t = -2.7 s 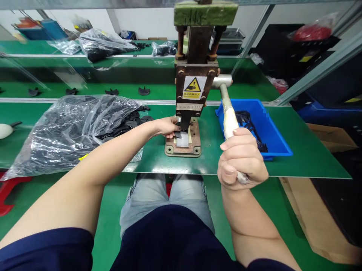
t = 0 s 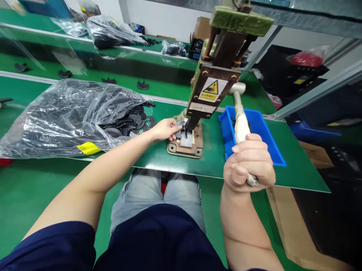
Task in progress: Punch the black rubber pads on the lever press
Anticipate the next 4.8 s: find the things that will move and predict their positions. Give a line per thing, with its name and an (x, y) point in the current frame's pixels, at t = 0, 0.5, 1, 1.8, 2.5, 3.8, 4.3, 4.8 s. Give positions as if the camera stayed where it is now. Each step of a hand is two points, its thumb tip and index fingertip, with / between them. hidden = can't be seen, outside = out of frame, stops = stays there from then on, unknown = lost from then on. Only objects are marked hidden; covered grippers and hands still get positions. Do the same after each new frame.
tape-wrapped press lever: (242, 124) (241, 125) (242, 126) (257, 104) (275, 78) stops
black crescent rubber pad: (186, 132) (186, 132) (186, 132) (186, 130) (182, 153) (163, 124) (165, 105) (166, 88)
black crescent rubber pad: (180, 126) (179, 125) (180, 125) (178, 128) (172, 149) (161, 124) (164, 104) (166, 88)
left hand: (185, 127)/(178, 129) (185, 128)/(178, 126) (185, 128)/(177, 127) (183, 127)/(178, 129) (182, 150)/(169, 150) (165, 119)/(158, 123) (166, 102)/(166, 103) (151, 131)/(148, 122)

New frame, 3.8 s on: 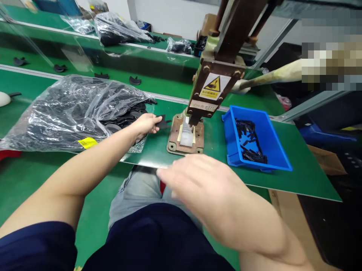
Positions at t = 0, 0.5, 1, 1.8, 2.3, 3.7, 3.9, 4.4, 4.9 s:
tape-wrapped press lever: (288, 73) (288, 73) (288, 73) (288, 73) (288, 73) hidden (322, 84) (259, 118) (257, 117)
black crescent rubber pad: (163, 122) (161, 105) (156, 81) stops
black crescent rubber pad: (161, 122) (159, 103) (156, 81) stops
small black plastic strip: hidden hidden hidden hidden (214, 142) (191, 130) stops
left hand: (166, 117)/(158, 121) (168, 100)/(168, 101) (152, 128)/(150, 120) (154, 136)/(154, 131) (159, 125)/(160, 120) (184, 131)/(185, 131) (184, 130)/(186, 132) (183, 129)/(185, 131) (185, 131)/(186, 127)

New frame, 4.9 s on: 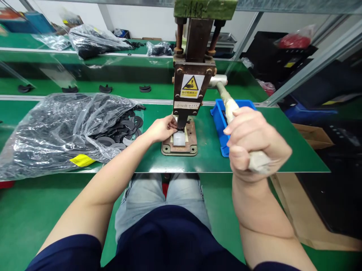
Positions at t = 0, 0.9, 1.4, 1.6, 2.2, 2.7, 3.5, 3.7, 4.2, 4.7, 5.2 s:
tape-wrapped press lever: (232, 109) (225, 115) stops
black crescent rubber pad: hidden (146, 138) (147, 139) (150, 137) (139, 119) (142, 126) (155, 123) (155, 120) (172, 127) (175, 127) (173, 129)
left hand: (176, 131)/(177, 127) (155, 142)/(146, 133) (152, 141)/(145, 136) (154, 141)/(149, 133) (149, 121)/(140, 124) (151, 119)/(143, 122) (159, 119)/(152, 120) (162, 119)/(155, 120) (179, 127)/(170, 127) (182, 128)/(175, 129) (181, 128)/(178, 129)
right hand: (229, 146)/(236, 153) (219, 152)/(223, 158) (219, 153)/(224, 157) (219, 152)/(223, 157) (218, 153)/(223, 157) (218, 153)/(223, 157) (220, 154)/(223, 157) (219, 156)/(223, 157) (221, 156)/(224, 158) (223, 155)/(225, 158) (220, 155)/(223, 157)

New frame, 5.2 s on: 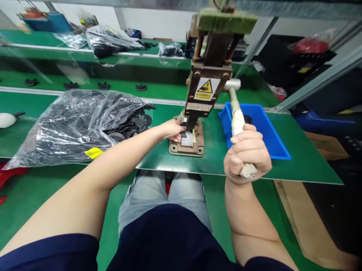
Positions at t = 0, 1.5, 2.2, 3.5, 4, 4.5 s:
black crescent rubber pad: hidden (145, 135) (156, 131) (181, 126) stops
left hand: (189, 129)/(186, 130) (144, 142)/(141, 139) (154, 133)/(154, 128) (188, 130)/(182, 131) stops

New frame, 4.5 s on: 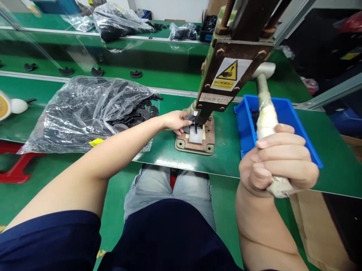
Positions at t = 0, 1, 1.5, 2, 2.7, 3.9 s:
tape-wrapped press lever: (267, 119) (343, 70) outside stops
small black plastic strip: hidden (198, 125) (197, 125) (199, 152) (203, 160) (198, 157)
black crescent rubber pad: (196, 127) (196, 126) (196, 126) (198, 150) (203, 154) (194, 143)
black crescent rubber pad: (189, 123) (193, 122) (193, 122) (194, 140) (196, 144) (189, 139)
left hand: (195, 125)/(191, 123) (192, 123)/(191, 126) (195, 122)/(188, 124) (193, 148)/(185, 151) (198, 157)/(189, 157) (192, 154)/(183, 141)

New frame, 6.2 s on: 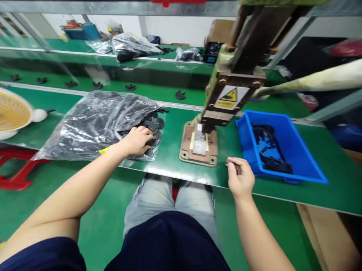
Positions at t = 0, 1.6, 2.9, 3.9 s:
small black plastic strip: (231, 164) (230, 182) (178, 176) (186, 180)
left hand: (147, 146)/(153, 140) (143, 146)/(148, 143) (171, 155)/(175, 147) (186, 186)/(190, 180)
right hand: (227, 164)/(226, 159) (232, 185)/(230, 174) (174, 179)/(173, 176) (198, 177)/(191, 169)

